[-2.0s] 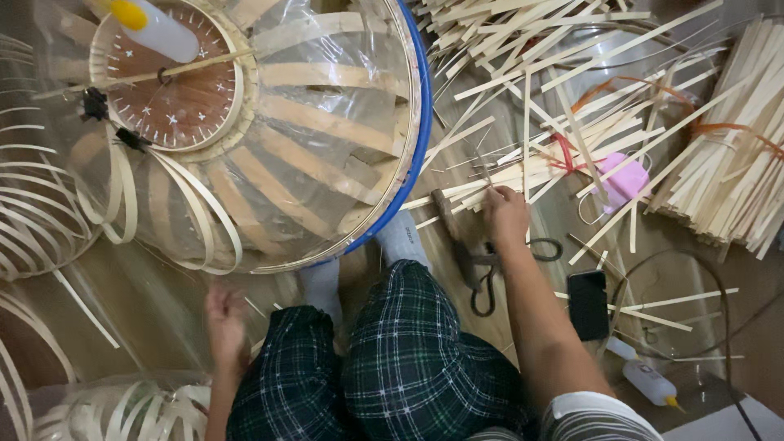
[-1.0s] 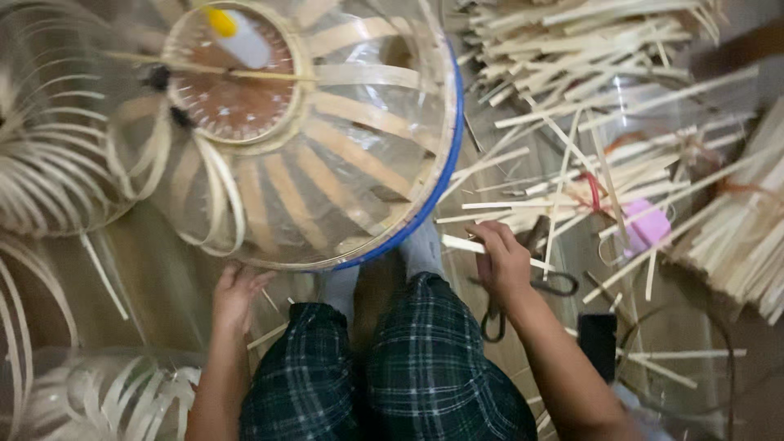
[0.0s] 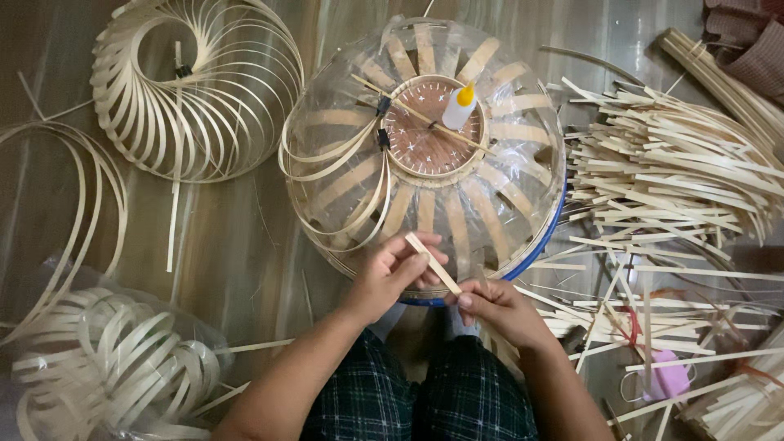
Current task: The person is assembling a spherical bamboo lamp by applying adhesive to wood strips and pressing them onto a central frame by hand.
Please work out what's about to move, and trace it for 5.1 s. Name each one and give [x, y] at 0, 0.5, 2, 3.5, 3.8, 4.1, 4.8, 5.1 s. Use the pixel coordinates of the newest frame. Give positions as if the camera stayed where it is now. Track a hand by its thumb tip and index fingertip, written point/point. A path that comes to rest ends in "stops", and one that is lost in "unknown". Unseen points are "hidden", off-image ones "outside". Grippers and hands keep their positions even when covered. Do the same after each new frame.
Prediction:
thin bamboo strip: [435, 265] [439, 273] [514, 291] [430, 305] [422, 293] [422, 294] [433, 308] [433, 304]
thin bamboo strip: hidden hidden hidden [446, 326] [457, 323] [464, 317] hidden hidden
left hand: [422, 257]/[436, 242] [426, 255]/[425, 250] [430, 301]/[440, 282] [420, 306]/[419, 301] [378, 276]/[381, 272] [381, 275]/[384, 274] [426, 307]/[427, 298] [408, 295]/[412, 289]
right hand: [460, 299]/[449, 304] [458, 298]/[441, 284] [533, 294]/[530, 285] [449, 329]/[443, 307] [453, 321]/[448, 298] [455, 321]/[452, 288] [442, 318]/[433, 315] [443, 322]/[435, 313]

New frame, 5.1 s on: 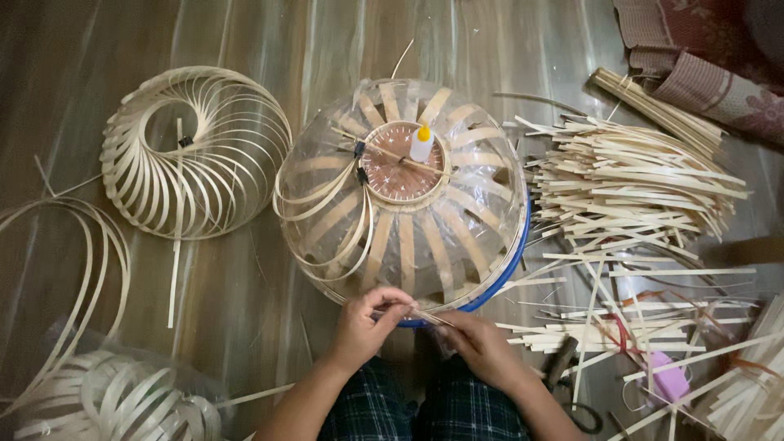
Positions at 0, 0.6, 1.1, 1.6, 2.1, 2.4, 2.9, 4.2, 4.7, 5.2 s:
thin bamboo strip: [430, 317] [434, 307] [447, 259] [448, 253] [449, 253] [445, 250] [440, 246] [497, 284] [440, 262] [452, 255]
thin bamboo strip: hidden hidden hidden [471, 281] [474, 286] [484, 285] [454, 272] hidden [497, 319] [484, 303]
left hand: [405, 307]/[409, 302] [403, 290]/[408, 286] [411, 257]/[409, 227] [442, 265]/[429, 218] [442, 259]/[426, 215] [440, 257]/[425, 215] [439, 256]/[423, 212] [406, 256]/[403, 252] [409, 249]/[392, 225] [445, 261]/[427, 218]
right hand: [441, 334]/[433, 326] [450, 332]/[440, 308] [476, 303]/[470, 273] [474, 294]/[467, 267] [473, 299]/[466, 272] [485, 292]/[476, 260] [466, 286]/[468, 259] [597, 317]/[591, 304] [496, 319]/[486, 285] [481, 306]/[474, 267]

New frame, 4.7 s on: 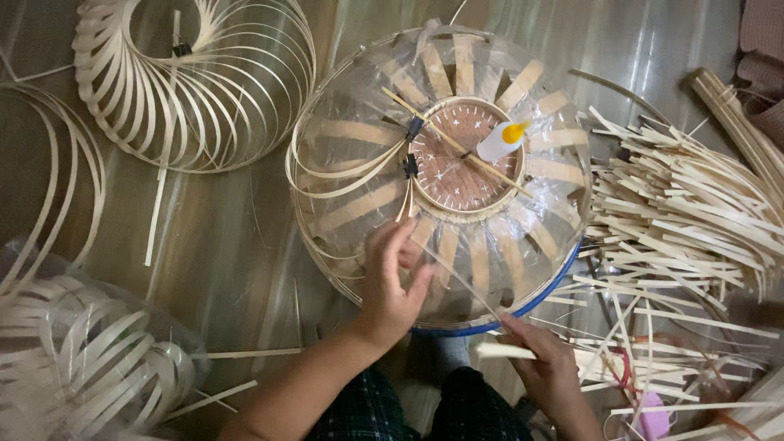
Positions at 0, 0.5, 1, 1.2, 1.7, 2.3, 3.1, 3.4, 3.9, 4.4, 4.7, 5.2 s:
glue bottle with yellow nozzle: [501, 141] [501, 141] [501, 141] [501, 141] [501, 141] [501, 141] [501, 141] [501, 141] [501, 141] [548, 161] [485, 251] [457, 250]
thin bamboo strip: [459, 281] [474, 273] [470, 282] [471, 283] [470, 281] [469, 284] [467, 282] [470, 284] [472, 286] [476, 295] [479, 311] hidden
thin bamboo strip: [506, 352] [495, 331] [482, 340] [482, 338] [469, 334] [493, 256] [482, 251] [482, 251] [489, 260] [502, 272] hidden hidden
left hand: [430, 265]/[416, 233] [467, 283]/[461, 235] [458, 278]/[461, 239] [459, 278]/[462, 240] [457, 274]/[461, 238] [455, 276]/[460, 240] [455, 273]/[458, 244] [455, 273]/[458, 243] [457, 272]/[459, 242] [460, 273]/[459, 246] [465, 273]/[459, 242] [461, 271]/[458, 231]
right hand: [503, 348]/[503, 311] [490, 331]/[494, 289] [486, 336]/[486, 298] [486, 334]/[485, 298] [485, 336]/[489, 293] [522, 300]/[523, 274] [511, 290]/[504, 263] [509, 285]/[503, 262] [515, 269]/[524, 243] [515, 164]/[548, 147] [479, 266]/[501, 232] [450, 261]/[471, 230]

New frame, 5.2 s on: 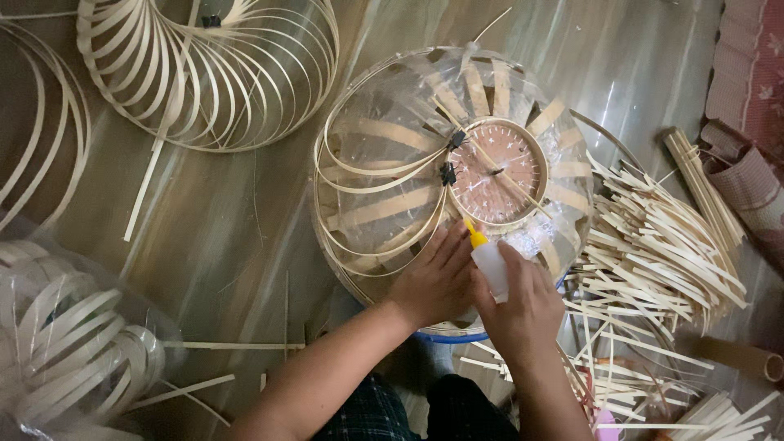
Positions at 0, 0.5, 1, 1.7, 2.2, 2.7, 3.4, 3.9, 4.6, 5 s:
glue bottle with yellow nozzle: [489, 261] [485, 260] [493, 266] [550, 217] [532, 161] [533, 146] stops
thin bamboo strip: hidden hidden hidden [485, 289] [491, 315] [492, 323] [508, 336] [510, 334] [495, 309] [491, 304]
thin bamboo strip: hidden hidden hidden [515, 282] [498, 271] [535, 315] [540, 313] [540, 305] hidden hidden
black binder clip: hidden hidden hidden hidden hidden hidden hidden [572, 290] [470, 204] [461, 198]
left hand: [478, 283]/[481, 245] [477, 281]/[483, 243] [477, 279]/[481, 246] [478, 282]/[483, 252] [473, 286]/[477, 258] [472, 282]/[474, 255] [480, 285]/[488, 257] [487, 286]/[494, 257] [480, 278]/[489, 244] [478, 281]/[491, 243]
right hand: [475, 272]/[502, 245] [471, 269]/[501, 242] [481, 272]/[511, 249] [536, 233]/[558, 214] [520, 183]/[556, 157] [575, 375]/[575, 371] [530, 420]/[532, 427] [578, 302]/[595, 290] [483, 208]/[484, 206] [468, 200]/[473, 194]

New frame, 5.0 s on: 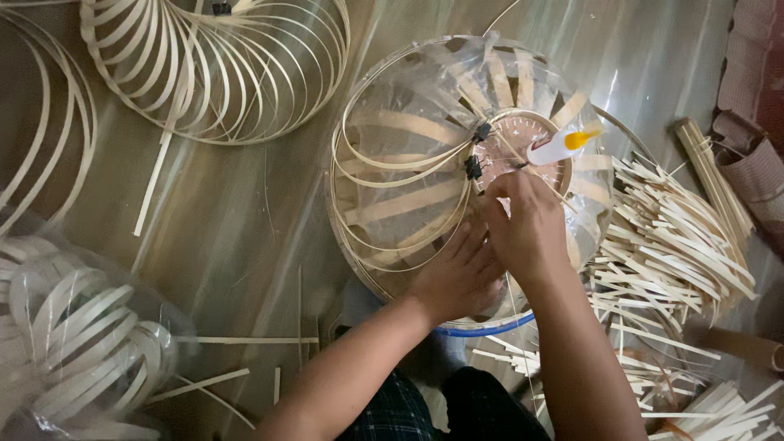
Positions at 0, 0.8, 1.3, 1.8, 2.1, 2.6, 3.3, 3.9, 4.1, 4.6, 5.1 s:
thin bamboo strip: [512, 303] [511, 297] [512, 304] [512, 319] [527, 308] [530, 362] [522, 294] [508, 289] [506, 294] [513, 288] [510, 286]
thin bamboo strip: hidden hidden [548, 288] [523, 259] [541, 252] [582, 264] stops
black binder clip: [483, 196] [488, 193] [503, 194] stops
left hand: [498, 279]/[513, 241] [495, 277]/[510, 240] [500, 283]/[510, 262] [498, 284]/[509, 271] [503, 271]/[517, 261] [517, 281]/[548, 267] [352, 293]/[353, 282] [365, 271]/[365, 262] [369, 271]/[369, 261] [370, 270]/[372, 265] [359, 263]/[374, 262]
right hand: [491, 198]/[497, 193] [488, 194]/[503, 188] [567, 272]/[592, 247] [560, 267]/[590, 244] [526, 349]/[560, 322] outside/[539, 440] [441, 328]/[431, 302] [415, 318]/[406, 296] stops

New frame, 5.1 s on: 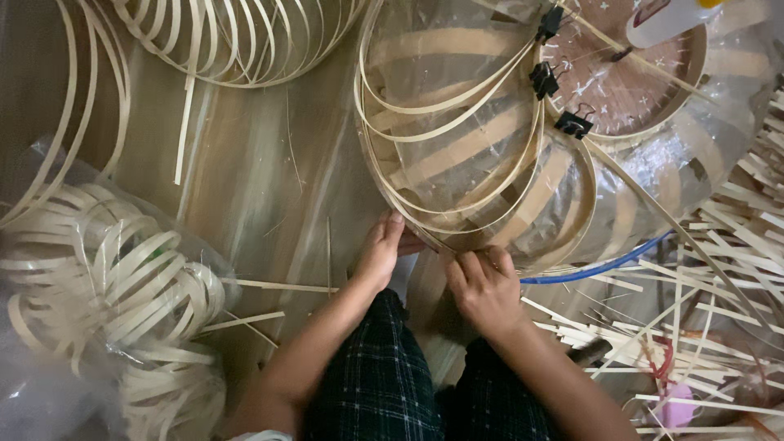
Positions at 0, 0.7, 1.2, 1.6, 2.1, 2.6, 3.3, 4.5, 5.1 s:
thin bamboo strip: [578, 239] [603, 235] [609, 232] [612, 227] [611, 227] [611, 226] [606, 221] [574, 233] [560, 245]
left hand: [397, 210]/[415, 208] [410, 218]/[424, 213] [411, 216]/[425, 212] [413, 215]/[423, 207] [413, 214]/[425, 205] [414, 215]/[426, 208] [412, 212]/[422, 205] [415, 243]/[424, 224] [440, 238]/[443, 233]
right hand: [455, 275]/[447, 248] [468, 270]/[456, 249] [466, 264]/[458, 242] [466, 264]/[457, 244] [465, 262]/[458, 245] [464, 262]/[457, 247] [462, 258]/[452, 244] [486, 280]/[491, 254] [450, 248]/[446, 234]

